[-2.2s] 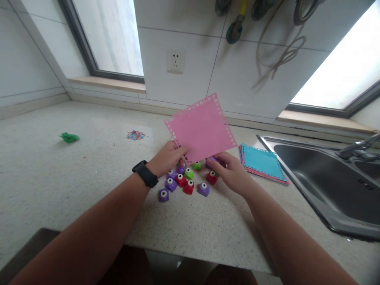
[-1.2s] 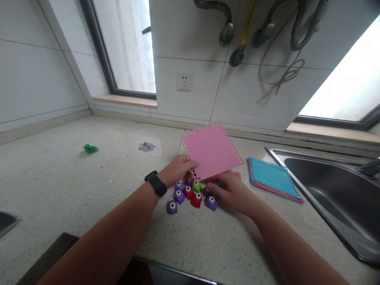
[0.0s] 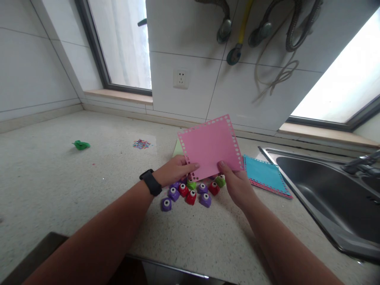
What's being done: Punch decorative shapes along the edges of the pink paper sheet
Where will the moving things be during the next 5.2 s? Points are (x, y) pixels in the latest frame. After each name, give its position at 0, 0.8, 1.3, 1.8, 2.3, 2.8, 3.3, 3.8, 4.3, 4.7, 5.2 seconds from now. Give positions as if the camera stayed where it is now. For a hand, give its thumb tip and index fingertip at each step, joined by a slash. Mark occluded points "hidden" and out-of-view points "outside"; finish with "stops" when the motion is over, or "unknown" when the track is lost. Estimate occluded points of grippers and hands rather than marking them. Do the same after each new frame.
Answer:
pink paper sheet: (211, 148) (188, 130) (191, 132) (192, 133) (196, 135) (204, 138) (206, 142) (206, 143) (205, 142) stops
purple craft punch: (213, 177) (212, 173) (220, 160) (225, 161) (223, 164) (214, 167) (210, 171) (208, 172) stops
left hand: (200, 166)/(196, 174) (191, 147)/(183, 162) (194, 152)/(189, 164) (199, 156)/(191, 172) (201, 160)/(190, 175) (202, 163)/(193, 176) (206, 165)/(202, 177) (205, 165)/(204, 178) (206, 165)/(205, 179) (206, 165)/(205, 180) (207, 166)/(206, 183)
right hand: (220, 162)/(216, 168) (212, 169)/(212, 168) (221, 159)/(220, 158) (220, 168)/(229, 157) (217, 172)/(225, 161) (215, 166)/(211, 168) (210, 166)/(207, 176) (208, 166)/(207, 175) stops

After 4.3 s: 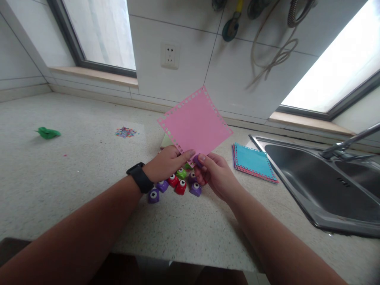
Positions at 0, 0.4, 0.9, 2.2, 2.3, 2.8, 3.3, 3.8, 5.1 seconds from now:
pink paper sheet: (196, 127) (196, 126) (194, 126) (188, 123) (188, 123) (187, 123) (191, 125) (186, 120) (180, 116)
purple craft punch: (198, 161) (198, 161) (197, 160) (214, 150) (213, 151) (206, 158) (201, 164) stops
red craft punch: (205, 177) (205, 177) (205, 177) (205, 177) (205, 177) (205, 177) (205, 177) (205, 177) (217, 146)
left hand: (197, 152)/(196, 168) (197, 152)/(195, 169) (198, 153)/(197, 171) (190, 148)/(185, 165) (189, 148)/(186, 164) (188, 146)/(182, 161) (189, 147)/(182, 160) (186, 142)/(181, 155) (188, 141)/(180, 155)
right hand: (198, 154)/(197, 164) (197, 154)/(196, 163) (197, 155)/(197, 164) (217, 143)/(211, 153) (214, 145)/(210, 154) (202, 156)/(202, 158) (200, 159)/(200, 165) (206, 152)/(204, 154) (219, 150)/(225, 145)

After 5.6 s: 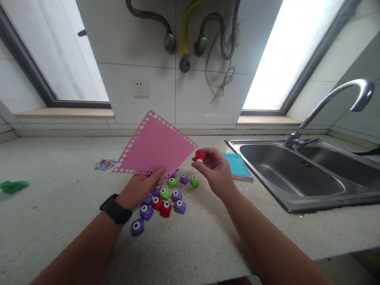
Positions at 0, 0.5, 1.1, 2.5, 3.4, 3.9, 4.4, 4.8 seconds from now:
pink paper sheet: (156, 148) (156, 150) (162, 150) stops
red craft punch: (199, 156) (199, 159) (191, 162) (177, 177) (175, 179) stops
left hand: (164, 169)/(158, 188) (166, 169)/(160, 188) (166, 171)/(160, 189) (169, 172)/(175, 177) (169, 172)/(174, 179) (169, 173)/(172, 182) stops
right hand: (193, 165)/(200, 153) (192, 166)/(199, 155) (188, 163)/(188, 164) (175, 172)/(180, 182) (172, 174)/(176, 183) (172, 174)/(176, 183) (171, 176)/(171, 182) (173, 174)/(176, 183)

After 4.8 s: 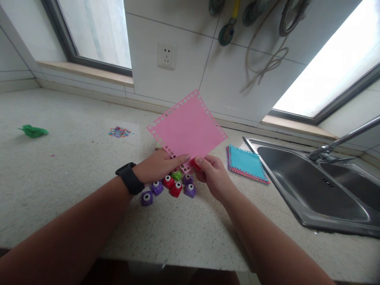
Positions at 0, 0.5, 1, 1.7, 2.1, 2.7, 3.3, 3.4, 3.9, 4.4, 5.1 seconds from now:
pink paper sheet: (188, 129) (183, 129) (186, 131) (185, 131) (185, 130) (180, 131) (176, 128) (176, 128) (175, 126) (184, 128) (182, 129)
red craft punch: (195, 164) (197, 160) (194, 163) (194, 163) (193, 162) (193, 162) (201, 157) (203, 156) (200, 164) (194, 177) (197, 177)
left hand: (190, 155)/(187, 165) (189, 156)/(182, 169) (190, 156)/(184, 167) (190, 157)/(184, 170) (190, 157)/(188, 167) (190, 155)/(189, 164) (187, 154)/(178, 168) (186, 153)/(177, 168) (184, 150)/(178, 165) (183, 153)/(175, 161) (183, 153)/(182, 150)
right hand: (195, 156)/(194, 167) (197, 154)/(196, 166) (194, 156)/(193, 167) (193, 156)/(195, 166) (192, 157)/(190, 162) (191, 159)/(189, 163) (200, 153)/(197, 159) (203, 151)/(199, 158) (196, 163)/(195, 167) (195, 169)/(194, 174) (206, 155)/(204, 154)

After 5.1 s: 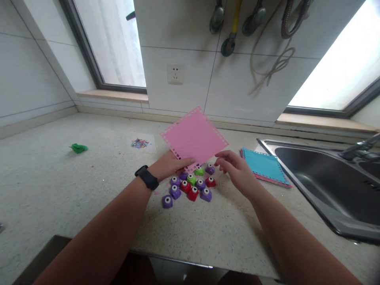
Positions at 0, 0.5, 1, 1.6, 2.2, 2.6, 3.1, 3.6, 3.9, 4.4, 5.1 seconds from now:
pink paper sheet: (194, 139) (209, 144) (211, 143) (212, 143) (212, 142) (214, 141) stops
left hand: (197, 160)/(196, 157) (196, 155)/(190, 164) (192, 150)/(188, 158) (192, 150)/(189, 157) (188, 148)/(188, 155) (190, 149)/(190, 155) (192, 154)/(192, 156) (194, 154)/(192, 162) (194, 154)/(192, 165) (195, 155)/(193, 167) (199, 160)/(194, 174)
right hand: (219, 160)/(216, 160) (221, 158)/(221, 159) (221, 157)/(221, 158) (222, 157)/(221, 158) (223, 156)/(223, 159) (224, 156)/(224, 157) stops

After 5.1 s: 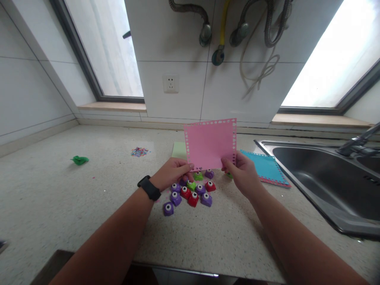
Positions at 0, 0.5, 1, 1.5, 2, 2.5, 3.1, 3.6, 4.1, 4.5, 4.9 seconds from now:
pink paper sheet: (211, 145) (211, 144) (211, 144) (211, 144) (211, 145) (198, 150) (189, 142) (189, 142) (190, 143) (191, 144) (193, 144)
green craft punch: (198, 176) (198, 176) (198, 176) (198, 176) (198, 176) (198, 176) (197, 175) (213, 159) (224, 153) (221, 156) (217, 158)
left hand: (196, 165)/(192, 179) (188, 158)/(194, 174) (187, 161)/(193, 174) (188, 161)/(192, 176) (190, 161)/(191, 177) (193, 161)/(192, 169) (187, 153)/(184, 163) (188, 152)/(185, 167) (191, 155)/(190, 168) (190, 154)/(189, 168) (191, 156)/(189, 174)
right hand: (222, 159)/(223, 160) (223, 158)/(223, 161) (223, 159)/(224, 160) (223, 159)/(224, 160) (223, 159)/(224, 161) (217, 161)/(216, 161) (198, 177)/(196, 171) (213, 159)/(216, 159) (227, 154)/(230, 154) (221, 157)/(219, 153) (216, 160)/(213, 160)

